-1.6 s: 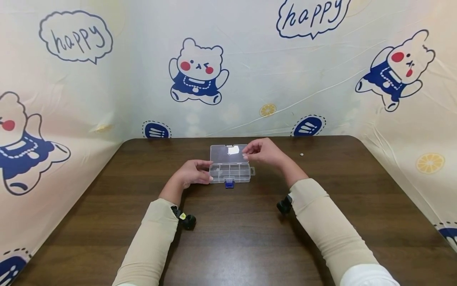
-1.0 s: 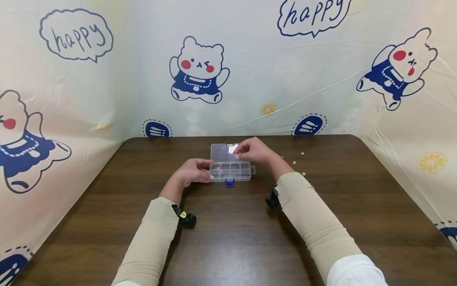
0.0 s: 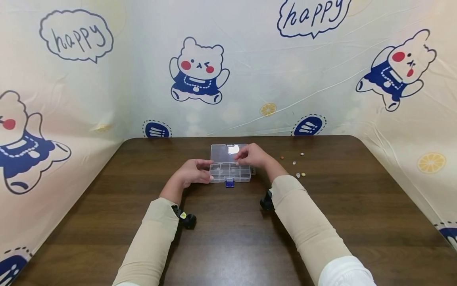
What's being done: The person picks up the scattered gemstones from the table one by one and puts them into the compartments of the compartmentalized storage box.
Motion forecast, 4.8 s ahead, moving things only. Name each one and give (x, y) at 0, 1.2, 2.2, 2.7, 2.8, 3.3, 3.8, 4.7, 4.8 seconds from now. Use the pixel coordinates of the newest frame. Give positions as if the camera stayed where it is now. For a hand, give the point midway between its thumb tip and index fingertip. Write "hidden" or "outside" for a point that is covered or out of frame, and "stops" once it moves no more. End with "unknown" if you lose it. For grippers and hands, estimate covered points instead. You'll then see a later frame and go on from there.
right hand: (230, 162) (246, 164) (263, 169) (272, 169) (274, 169) (282, 168) (291, 168) (299, 170) (298, 170)

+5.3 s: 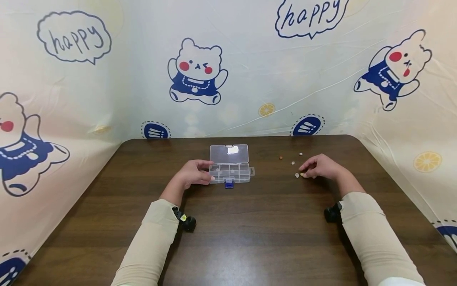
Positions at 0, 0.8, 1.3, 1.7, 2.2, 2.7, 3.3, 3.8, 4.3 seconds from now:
yellow gemstone: (302, 175) (302, 173) (300, 171) (298, 170) (294, 167) (289, 164) (279, 163) (272, 164) (264, 164)
right hand: (296, 174) (296, 174) (294, 172) (291, 171) (287, 169) (282, 165) (273, 165) (266, 165) (258, 166)

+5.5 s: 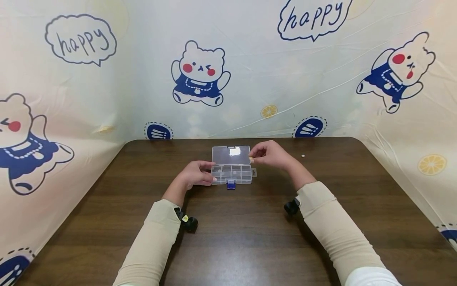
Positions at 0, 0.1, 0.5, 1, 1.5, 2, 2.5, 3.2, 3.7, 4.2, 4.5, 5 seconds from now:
yellow gemstone: (251, 159) (250, 158) (248, 158) (247, 162) (247, 166) (245, 173) stops
right hand: (244, 160) (243, 160) (242, 160) (241, 164) (240, 166) (244, 162) (248, 162) (254, 162) (262, 163) (269, 165) (273, 167) (280, 168)

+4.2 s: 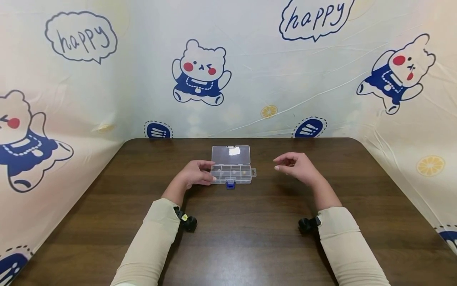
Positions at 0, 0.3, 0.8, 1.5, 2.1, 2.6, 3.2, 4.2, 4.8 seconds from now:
right hand: (269, 165) (274, 166) (280, 168) (289, 171) (296, 173) (294, 177) stops

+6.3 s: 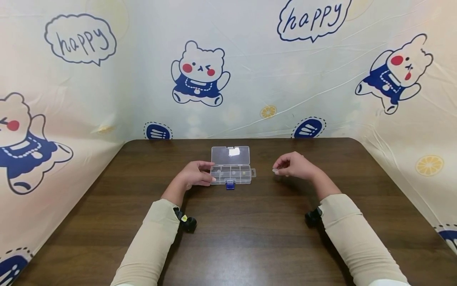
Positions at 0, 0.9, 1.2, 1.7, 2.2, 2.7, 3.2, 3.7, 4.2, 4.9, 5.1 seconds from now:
pale gray gemstone: (275, 171) (261, 164) (257, 164) (250, 163) (240, 165) (232, 167) (225, 166) (217, 169) (214, 171) hidden hidden
right hand: (269, 172) (254, 165) (250, 164) (243, 164) (232, 166) (224, 168) (217, 168) (210, 170) (207, 172) (209, 171) (212, 169)

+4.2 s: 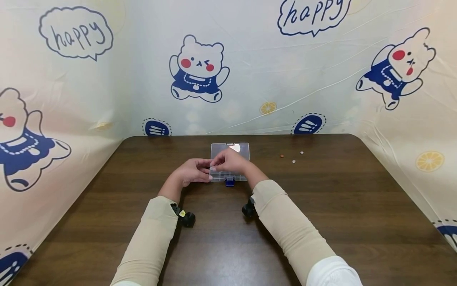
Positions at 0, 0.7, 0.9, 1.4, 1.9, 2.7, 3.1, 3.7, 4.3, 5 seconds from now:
right hand: (206, 169) (208, 168) (211, 166) (217, 162) (224, 163) (232, 163) (237, 163) (247, 162) (257, 161) (269, 160)

